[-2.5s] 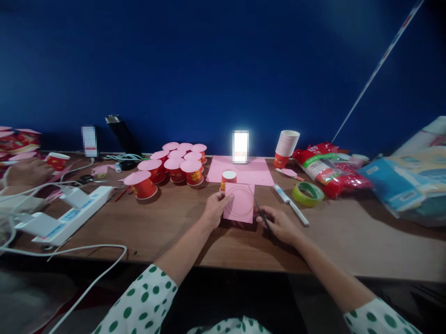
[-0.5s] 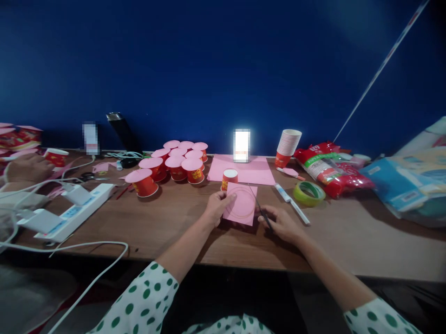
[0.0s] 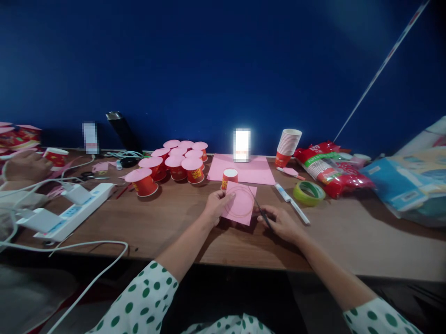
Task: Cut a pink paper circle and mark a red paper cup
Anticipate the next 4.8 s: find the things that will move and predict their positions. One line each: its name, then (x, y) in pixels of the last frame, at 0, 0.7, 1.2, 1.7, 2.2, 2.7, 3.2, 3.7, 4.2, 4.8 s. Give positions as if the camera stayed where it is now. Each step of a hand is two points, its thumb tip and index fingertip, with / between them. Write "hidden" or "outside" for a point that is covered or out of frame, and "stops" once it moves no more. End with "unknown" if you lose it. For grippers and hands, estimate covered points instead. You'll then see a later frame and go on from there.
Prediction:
pink paper square with drawn circles: (239, 203) (241, 206) (240, 206) (240, 205) (241, 208) (240, 207) (243, 203) (249, 191) (257, 185) (255, 179)
black-handled scissors: (261, 212) (263, 214) (262, 212) (262, 212) (262, 213) (262, 213) (264, 210) (269, 197) (277, 191) (271, 187)
left hand: (236, 194)/(233, 195) (238, 196)/(236, 196) (238, 195)/(236, 195) (237, 195)/(236, 195) (238, 198)/(237, 197) (238, 198)/(237, 197) (240, 200)/(242, 193) (245, 191)/(247, 190) (240, 185)/(242, 189) (244, 189)/(237, 185)
right hand: (258, 218)/(254, 214) (259, 218)/(256, 217) (259, 218)/(254, 214) (259, 218)/(254, 214) (259, 220)/(255, 217) (259, 220)/(253, 216) (260, 214)/(256, 213) (263, 200)/(261, 202) (271, 193)/(269, 195) (265, 187)/(266, 194)

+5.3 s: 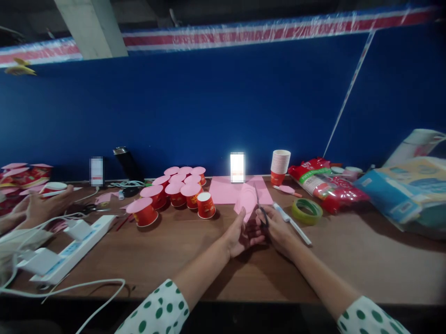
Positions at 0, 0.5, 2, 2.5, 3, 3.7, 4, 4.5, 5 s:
pink paper square with drawn circles: (247, 200) (239, 189) (232, 191) hidden hidden (235, 191) stops
black-handled scissors: (261, 209) (250, 198) (245, 202) stops
left hand: (244, 208)/(257, 219) (243, 193)/(242, 192) (240, 193)/(241, 194) unknown
right hand: (256, 210)/(259, 217) (245, 199)/(243, 199) (242, 205)/(241, 204) (242, 200)/(240, 201) (242, 201)/(241, 203) stops

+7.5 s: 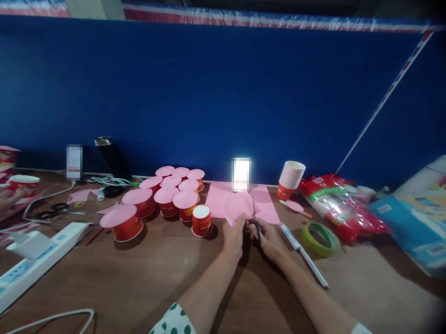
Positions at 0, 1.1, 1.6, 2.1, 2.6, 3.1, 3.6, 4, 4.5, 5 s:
right hand: (250, 225)/(247, 226) (250, 227)/(248, 226) (250, 227)/(248, 226) (249, 228)/(247, 229) (249, 228)/(250, 230) (250, 227)/(250, 231) (249, 229)/(249, 232) (249, 229)/(252, 234) (249, 228)/(248, 231) (249, 229)/(247, 231)

